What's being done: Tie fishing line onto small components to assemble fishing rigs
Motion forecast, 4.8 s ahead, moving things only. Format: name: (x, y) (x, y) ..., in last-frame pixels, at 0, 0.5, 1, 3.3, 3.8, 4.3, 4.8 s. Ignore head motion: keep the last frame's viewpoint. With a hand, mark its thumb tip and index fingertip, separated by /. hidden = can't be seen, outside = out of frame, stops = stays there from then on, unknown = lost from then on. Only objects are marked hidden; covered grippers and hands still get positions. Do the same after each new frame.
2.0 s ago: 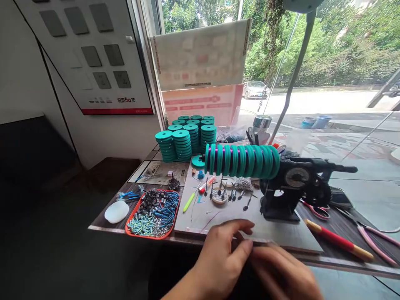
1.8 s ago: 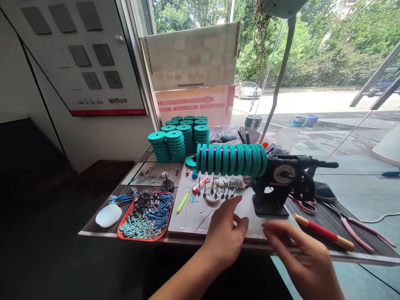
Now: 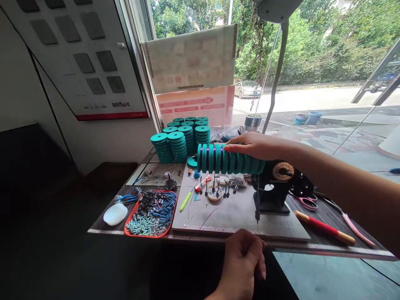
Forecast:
fishing line with black sinker: (258, 215) (253, 219) (246, 219) hidden hidden (236, 214) (237, 215)
left hand: (267, 236)/(262, 247) (261, 254)/(257, 265) unknown
right hand: (222, 147)/(228, 155) (225, 155)/(225, 147) (235, 273)/(222, 270) unknown

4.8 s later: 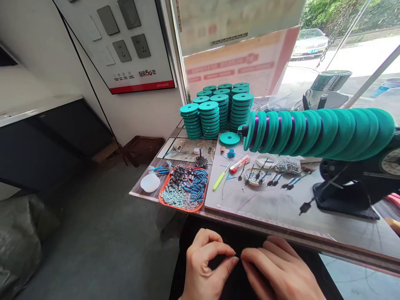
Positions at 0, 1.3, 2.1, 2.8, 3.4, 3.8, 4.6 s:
fishing line with black sinker: (305, 207) (307, 204) (304, 204) (306, 204) (302, 202) (301, 197) (306, 199)
left hand: (236, 254)/(237, 256) (233, 254)/(235, 257) (228, 254)/(234, 262) (229, 253)/(233, 259) (225, 253)/(233, 261) (227, 251)/(236, 258) (241, 238)/(247, 247)
right hand: (251, 254)/(249, 271) (247, 253)/(245, 272) (248, 252)/(248, 277) (244, 252)/(247, 275) (242, 250)/(246, 274) (255, 249)/(239, 244) (266, 244)/(255, 252)

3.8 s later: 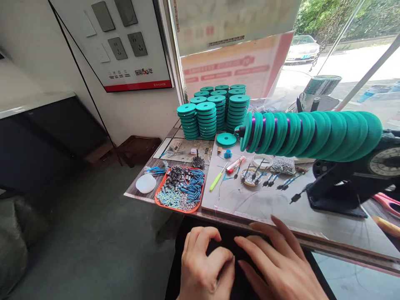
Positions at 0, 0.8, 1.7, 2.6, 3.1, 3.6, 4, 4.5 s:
left hand: (224, 252)/(232, 259) (238, 239)/(244, 248) (237, 242)/(242, 245) (229, 238)/(237, 242) (221, 236)/(232, 239) (234, 244)/(239, 246) (229, 242)/(238, 248) (203, 230)/(211, 221)
right hand: (252, 250)/(236, 245) (263, 244)/(252, 252) (258, 246)/(252, 248) (259, 245)/(253, 248) stops

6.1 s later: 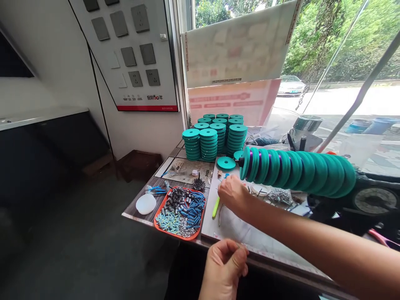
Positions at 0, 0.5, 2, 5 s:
red lighter: (313, 217) outside outside hidden
left hand: (247, 249)/(245, 259) outside outside outside
right hand: (211, 194)/(212, 189) outside outside unknown

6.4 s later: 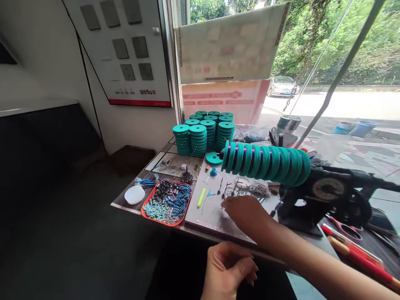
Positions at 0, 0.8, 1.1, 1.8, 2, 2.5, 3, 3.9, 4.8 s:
small black rig component: hidden hidden (260, 273) (258, 275) (258, 276) (258, 276) (259, 279) (252, 269) (242, 255)
left hand: (256, 258)/(252, 262) (258, 267)/(256, 266) (263, 278)/(260, 280) (255, 278)/(255, 278) (256, 281)/(257, 281) (256, 280)/(257, 282) (260, 280)/(260, 289) (253, 271)/(253, 274) (239, 256)/(237, 250)
right hand: (233, 204)/(227, 210) (272, 263)/(269, 279) (263, 267)/(267, 291) (273, 294)/(269, 299) (261, 266)/(271, 297) (265, 268)/(271, 296) (258, 266)/(268, 296) (249, 227)/(250, 237) (257, 261)/(248, 265)

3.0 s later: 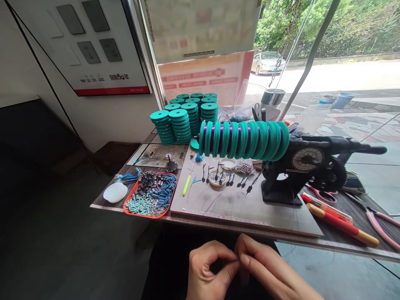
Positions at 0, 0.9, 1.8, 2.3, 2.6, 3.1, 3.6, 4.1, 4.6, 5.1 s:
small black rig component: (239, 261) (234, 251) (224, 241) (224, 243) (225, 245) (225, 247) (223, 250) (221, 249) (210, 251) hidden
left hand: (241, 261)/(241, 269) (235, 253)/(235, 256) (219, 243)/(219, 236) (223, 249)/(221, 265) (223, 250)/(226, 261) (224, 250)/(228, 257) (221, 254)/(221, 256) (219, 255)/(221, 254) (207, 249)/(209, 259) (203, 246)/(204, 249)
right hand: (237, 250)/(248, 274) (231, 211)/(232, 220) (237, 244)/(229, 249) (236, 249)/(225, 252) (238, 245)/(225, 243) (233, 242)/(228, 250) (233, 244)/(227, 252) (230, 245)/(224, 252) (215, 246)/(212, 253) (209, 241)/(208, 249)

